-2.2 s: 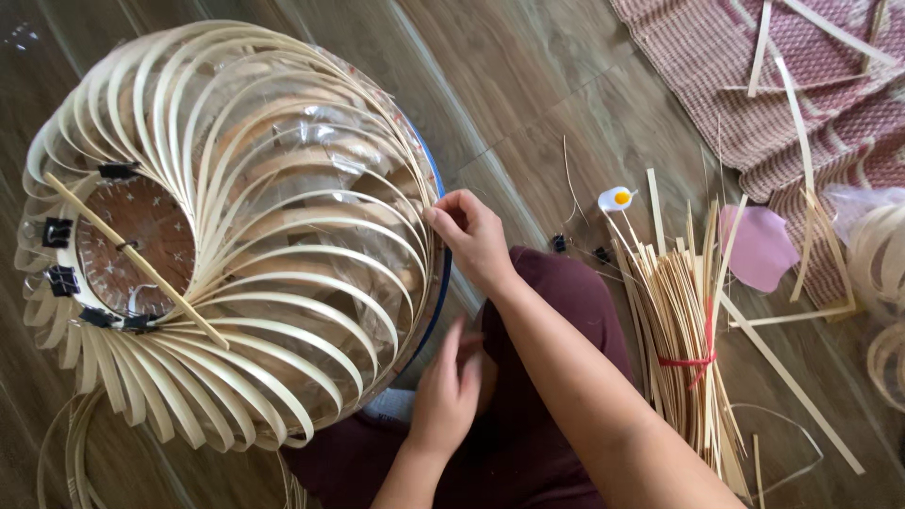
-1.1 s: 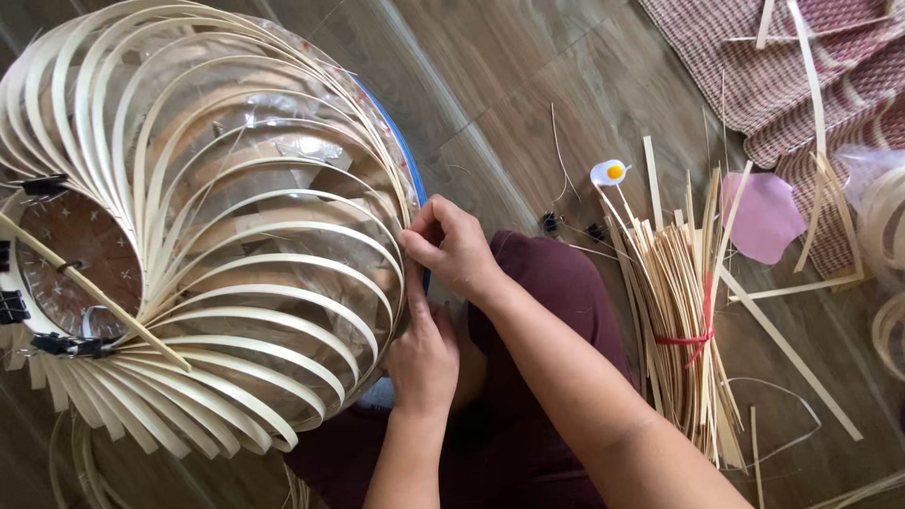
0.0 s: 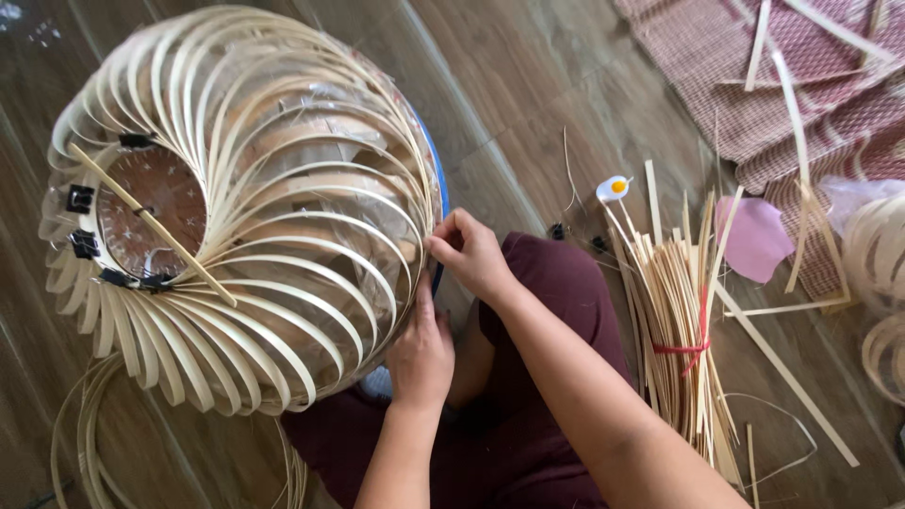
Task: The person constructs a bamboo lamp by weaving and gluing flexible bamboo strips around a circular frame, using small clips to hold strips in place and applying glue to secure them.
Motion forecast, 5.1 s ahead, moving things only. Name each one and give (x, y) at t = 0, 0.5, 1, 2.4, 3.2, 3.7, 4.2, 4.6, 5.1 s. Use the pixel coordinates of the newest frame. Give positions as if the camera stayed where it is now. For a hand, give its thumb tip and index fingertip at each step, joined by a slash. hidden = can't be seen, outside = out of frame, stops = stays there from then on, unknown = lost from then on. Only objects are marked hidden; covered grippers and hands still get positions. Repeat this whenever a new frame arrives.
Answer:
left hand: (443, 314)/(419, 269) (434, 326)/(410, 281) (419, 348)/(388, 310) (395, 347)/(385, 312) (385, 350)/(376, 317) (403, 334)/(397, 294) (395, 355)/(373, 321) (395, 365)/(361, 335) (369, 371)/(349, 341)
right hand: (427, 239)/(439, 238) (421, 256)/(434, 255) (415, 287)/(427, 284) (416, 249)/(432, 260) (402, 256)/(419, 266) (407, 265)/(415, 267) (395, 299)/(405, 298) (393, 314)/(400, 309) (391, 333)/(363, 327)

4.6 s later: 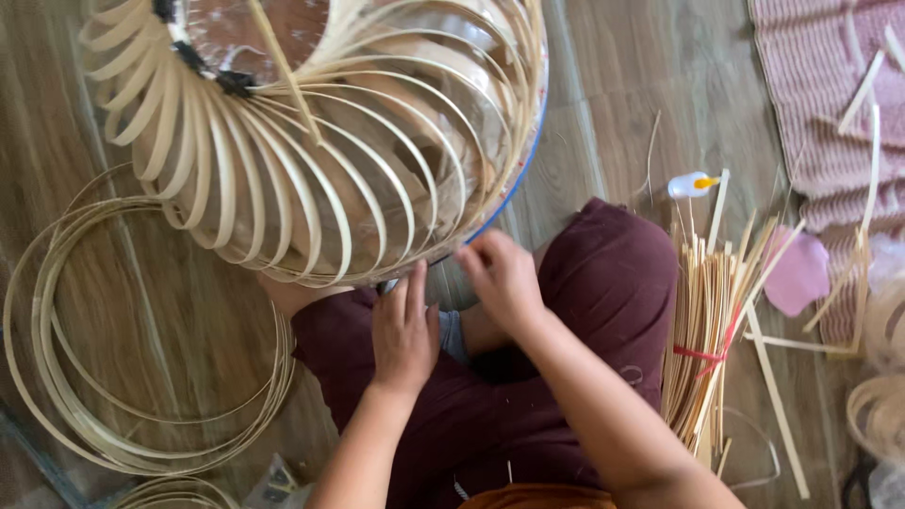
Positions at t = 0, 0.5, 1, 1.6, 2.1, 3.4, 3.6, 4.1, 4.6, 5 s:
left hand: (430, 302)/(417, 259) (403, 299)/(402, 261) (393, 302)/(379, 269) (392, 305)/(368, 270) (376, 302)/(347, 270) (353, 293)/(319, 265) (346, 290)/(312, 258) (327, 289)/(291, 252) (298, 271)/(266, 238) (299, 262)/(271, 231)
right hand: (454, 250)/(461, 248) (446, 267)/(425, 250) (420, 286)/(386, 264) (397, 289)/(362, 272) (383, 304)/(341, 280) (373, 306)/(324, 281) (367, 311)/(322, 273) (355, 307)/(295, 265) (333, 296)/(293, 244) (361, 310)/(323, 264)

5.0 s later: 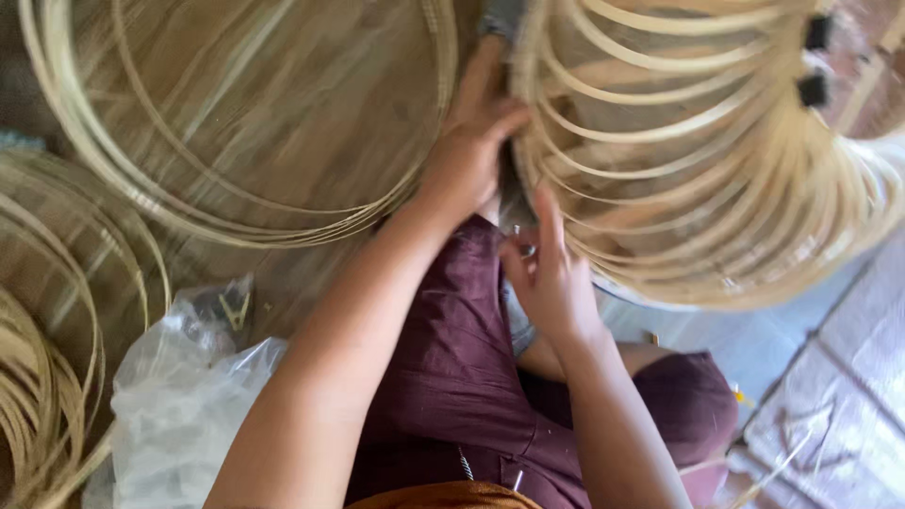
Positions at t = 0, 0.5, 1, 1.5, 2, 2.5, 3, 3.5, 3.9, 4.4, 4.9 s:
round bamboo lamp frame on its mold: (728, 106) (748, 71) (809, 158) outside outside stops
small glue bottle with yellow nozzle: (738, 396) (738, 396) (688, 374) (773, 380) (815, 365) (825, 367) (821, 366) (792, 369) (796, 379) (779, 372) (759, 368)
left hand: (487, 147)/(512, 104) (475, 120)/(484, 109) (473, 144)/(471, 128) (536, 185)/(527, 175) (489, 182)/(479, 167) (454, 183)/(444, 159) (451, 179)/(448, 156) (427, 176)/(430, 146) (425, 173)/(423, 143) (425, 179)/(423, 148) (457, 200)/(450, 167)
right hand: (516, 254)/(546, 196) (753, 411)/(749, 396) (684, 368)/(711, 379) (794, 401)/(791, 389) (853, 381)/(830, 370) (869, 377)/(839, 372) (862, 378)/(834, 372) (833, 381)/(803, 373) (839, 390)/(810, 382) (818, 381)/(794, 375) (797, 375)/(772, 368)

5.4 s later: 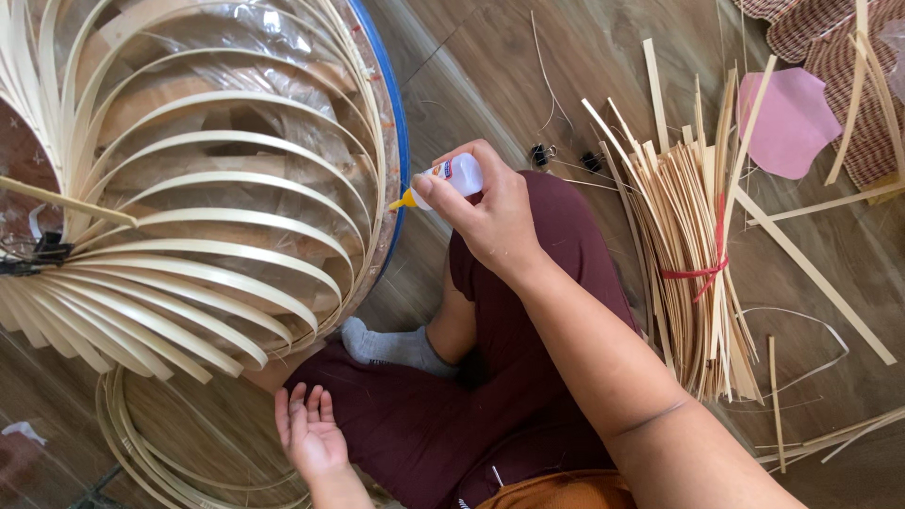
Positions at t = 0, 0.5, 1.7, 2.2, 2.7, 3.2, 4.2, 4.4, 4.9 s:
round bamboo lamp frame on its mold: (170, 148) (175, 152) (211, 131) stops
small glue bottle with yellow nozzle: (447, 182) (496, 197) (519, 104) (495, 119) (491, 149) (478, 178) (439, 246) (423, 250) (403, 268)
left hand: (294, 406)/(281, 391) (325, 347)/(320, 316) (385, 355)/(379, 335) (384, 355)/(377, 337) (385, 355)/(379, 336) (388, 352)/(382, 333) (393, 349)/(386, 329) (395, 348)/(388, 328) (399, 342)/(391, 321)
right hand: (422, 181)/(442, 171) (483, 189)/(490, 177) (511, 92)/(521, 86) (477, 110)/(493, 103) (473, 140)/(489, 131) (460, 177)/(476, 163) (424, 253)/(440, 224) (405, 264)/(424, 232) (391, 278)/(401, 246)

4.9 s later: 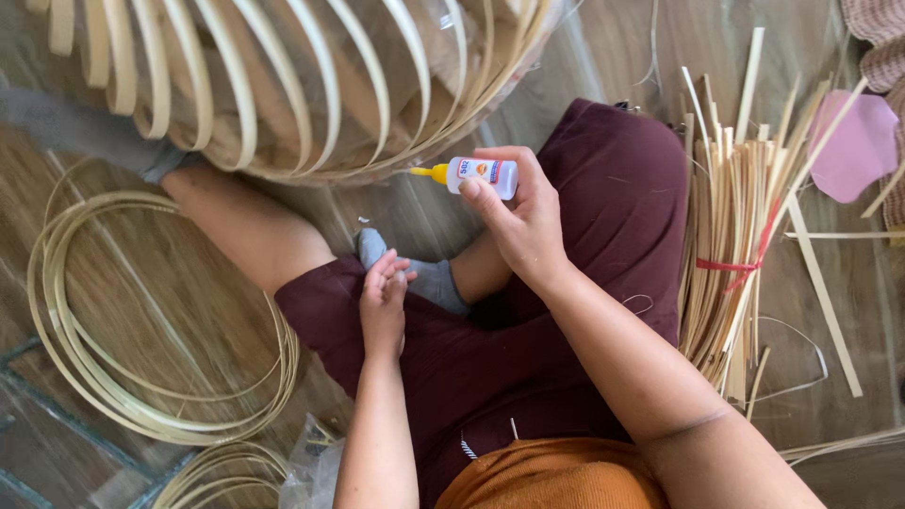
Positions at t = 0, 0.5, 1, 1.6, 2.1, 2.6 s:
small glue bottle with yellow nozzle: (478, 177) (544, 168) (451, 206) (489, 208) (489, 208) (460, 206)
left hand: (401, 275)/(395, 253) (380, 274)/(379, 252) (383, 277)/(381, 253) (404, 233)/(372, 183) (405, 226)/(375, 177) (382, 273)/(344, 245)
right hand: (468, 181)/(480, 156) (540, 192)/(541, 150) (443, 227)/(450, 184) (481, 224)/(481, 183) (478, 226)/(485, 183) (445, 222)/(457, 182)

